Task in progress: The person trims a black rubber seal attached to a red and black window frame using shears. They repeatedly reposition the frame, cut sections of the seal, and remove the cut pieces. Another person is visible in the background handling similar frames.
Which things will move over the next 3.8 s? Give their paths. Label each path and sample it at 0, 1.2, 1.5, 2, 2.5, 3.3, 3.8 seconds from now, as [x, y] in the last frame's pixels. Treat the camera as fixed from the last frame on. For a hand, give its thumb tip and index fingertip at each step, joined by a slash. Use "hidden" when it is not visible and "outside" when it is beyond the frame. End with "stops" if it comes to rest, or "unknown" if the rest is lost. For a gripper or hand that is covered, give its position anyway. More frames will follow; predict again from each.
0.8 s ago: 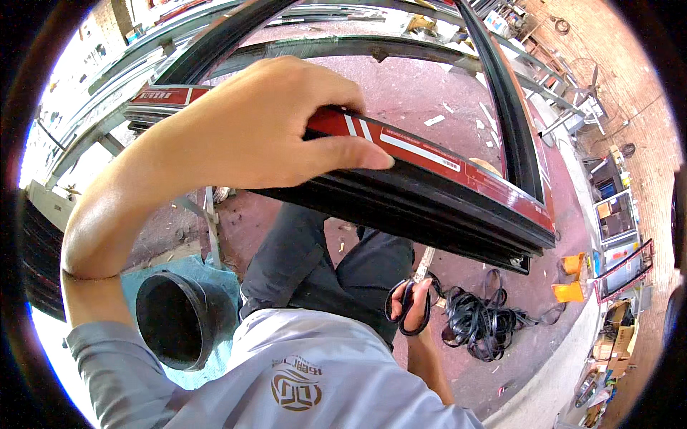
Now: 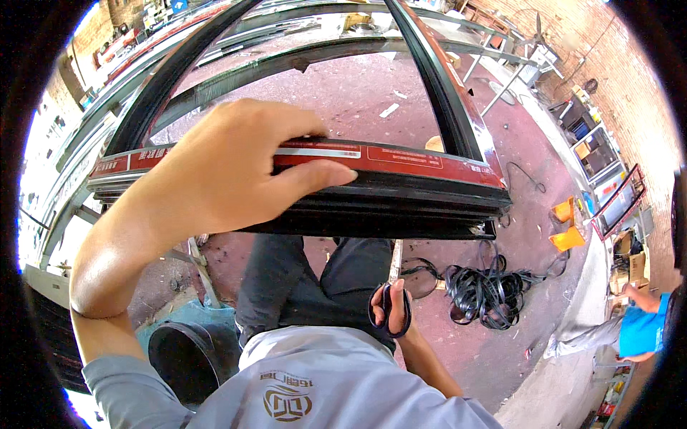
red and black window frame: [306, 113] [366, 98] [372, 103] [287, 116] [206, 146] [162, 136] [164, 118]
black-handled shears: [393, 294] [385, 279] [385, 279] [379, 285] [361, 276] [337, 252] [311, 129]
left hand: [328, 180]/[310, 141] [185, 166]/[176, 129] [184, 162]/[174, 129] [192, 187]/[178, 146] [171, 192]/[163, 152] [133, 169]/[137, 154] [166, 192]/[145, 161]
right hand: [400, 279]/[374, 303] [372, 269]/[357, 297] [369, 269]/[356, 298] [383, 269]/[365, 294] [374, 257]/[356, 284] [327, 234]/[333, 252] [304, 157]/[319, 159]

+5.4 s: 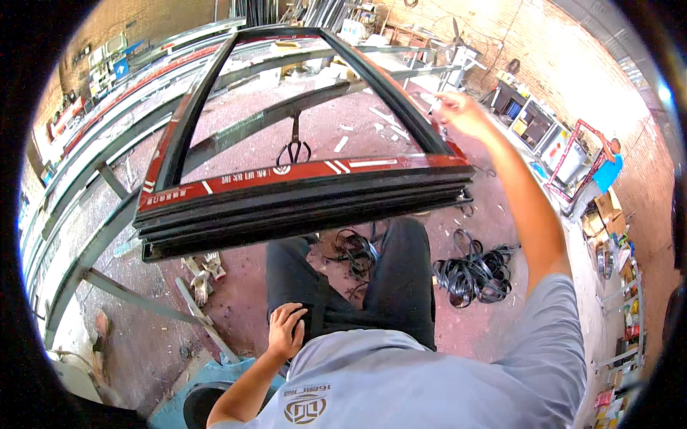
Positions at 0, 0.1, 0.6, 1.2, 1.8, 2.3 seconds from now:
red and black window frame: [301, 123] [301, 123] [301, 123] [335, 92] [335, 77] [315, 42]
left hand: [300, 324]/[303, 312] [307, 321]/[311, 310] [228, 305]/[228, 293] [225, 188]/[195, 187] [213, 149]/[195, 101] [221, 141]/[203, 111]
right hand: [440, 107]/[437, 102] [434, 111]/[430, 108] [448, 115]/[448, 109] [402, 119]/[399, 90] [411, 102]/[403, 76] [406, 110]/[414, 90]

